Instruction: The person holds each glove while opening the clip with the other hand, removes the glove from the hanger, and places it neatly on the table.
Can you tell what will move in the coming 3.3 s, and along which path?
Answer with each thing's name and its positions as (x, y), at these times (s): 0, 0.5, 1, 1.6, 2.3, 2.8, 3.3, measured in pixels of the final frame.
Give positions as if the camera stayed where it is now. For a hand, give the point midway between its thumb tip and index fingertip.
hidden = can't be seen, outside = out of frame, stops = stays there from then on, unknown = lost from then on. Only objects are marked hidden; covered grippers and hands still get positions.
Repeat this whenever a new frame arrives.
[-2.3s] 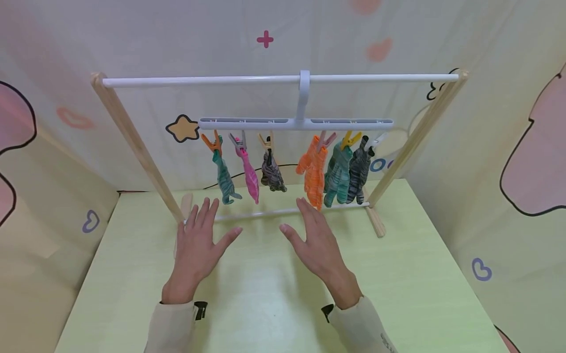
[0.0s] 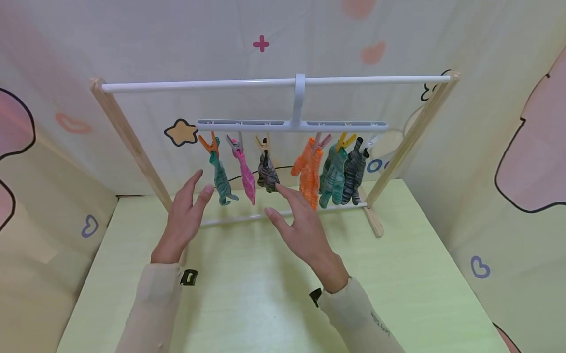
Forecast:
left hand: (215, 177) (212, 167) (212, 160) (209, 152) (211, 146) (215, 145) (219, 146)
right hand: (275, 196) (270, 194) (269, 192) (267, 189) (263, 188) (264, 187) (253, 183)

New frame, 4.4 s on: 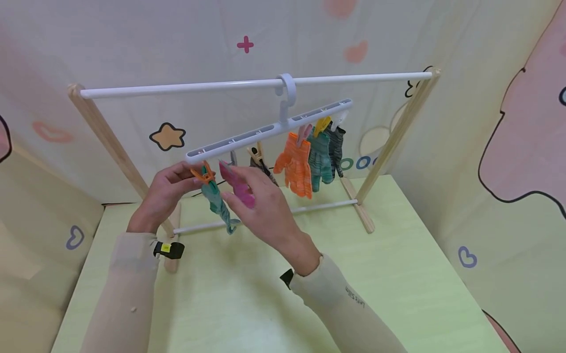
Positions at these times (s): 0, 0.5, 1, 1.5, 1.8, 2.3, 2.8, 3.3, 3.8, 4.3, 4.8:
left hand: (213, 174) (213, 178) (216, 179) (216, 179) (216, 179) (217, 180) (217, 183) (218, 184) (217, 187) (220, 188) (217, 192)
right hand: (233, 183) (227, 186) (220, 185) (214, 182) (214, 182) (215, 182) (218, 182) (220, 180) stops

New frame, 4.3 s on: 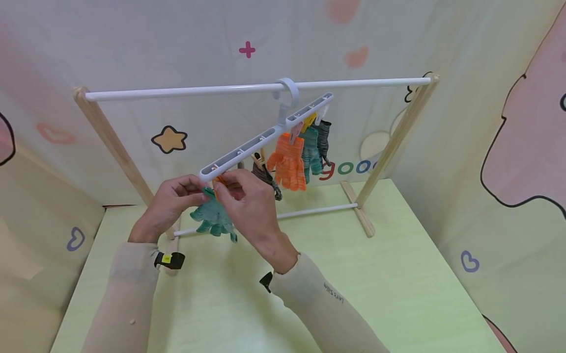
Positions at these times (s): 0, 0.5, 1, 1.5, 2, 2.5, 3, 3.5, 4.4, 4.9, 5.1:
teal knit glove: (212, 216) (207, 216) (206, 220) (205, 221) (204, 225) (202, 229) (205, 229) (207, 237) (212, 246) stops
left hand: (217, 192) (213, 195) (210, 200) (206, 200) (199, 204) (193, 212) (195, 216) (196, 228) (196, 245) (194, 246) (191, 245)

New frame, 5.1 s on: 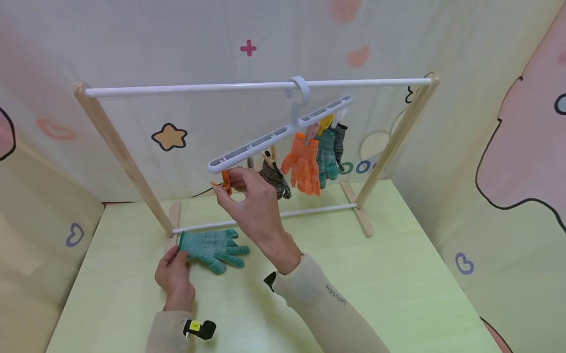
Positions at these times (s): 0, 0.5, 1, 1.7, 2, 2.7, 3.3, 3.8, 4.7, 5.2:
pink knit glove: hidden hidden hidden (245, 194) (247, 195) (252, 188) (252, 199) (252, 200) (254, 201) (255, 209)
left hand: (192, 243) (187, 240) (193, 228) (203, 204) (208, 194) (216, 176) (225, 177) (234, 181) (243, 187) (245, 190)
right hand: (227, 182) (228, 183) (228, 183) (229, 182) (229, 182) (243, 174) (260, 167) (260, 168) (256, 170) (251, 171)

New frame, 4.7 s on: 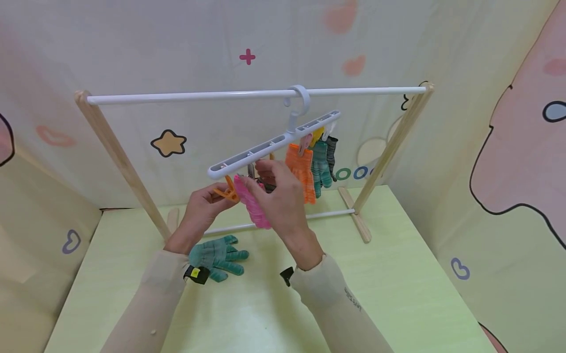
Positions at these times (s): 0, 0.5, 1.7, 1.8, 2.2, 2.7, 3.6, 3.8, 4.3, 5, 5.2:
pink knit glove: (252, 206) (253, 214) (250, 216) (250, 216) (249, 219) (244, 221) (237, 222) (236, 223) (233, 223) (229, 233) (237, 234)
left hand: (242, 192) (243, 195) (241, 197) (241, 198) (240, 201) (236, 205) (228, 212) (227, 213) (225, 217) (230, 226) (237, 229)

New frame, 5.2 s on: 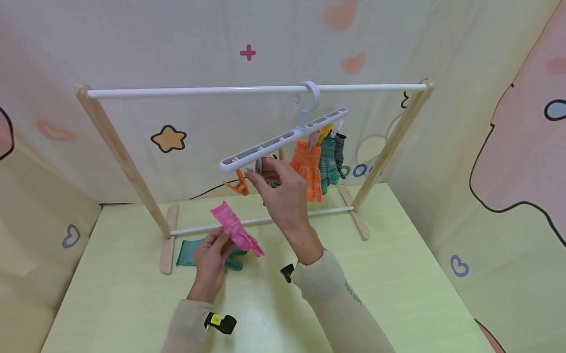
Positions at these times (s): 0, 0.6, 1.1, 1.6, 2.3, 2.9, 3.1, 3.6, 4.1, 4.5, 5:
pink knit glove: (237, 230) (245, 235) (249, 237) (252, 242) (249, 242) (247, 244) stops
left hand: (236, 225) (243, 228) (249, 230) (251, 235) (246, 238) (244, 241) (242, 241) (239, 239) (239, 210) (242, 198) (251, 190)
right hand: (257, 171) (257, 170) (257, 170) (258, 170) (260, 171) (262, 172) (263, 172) (264, 172) (265, 172) (265, 172) (279, 168)

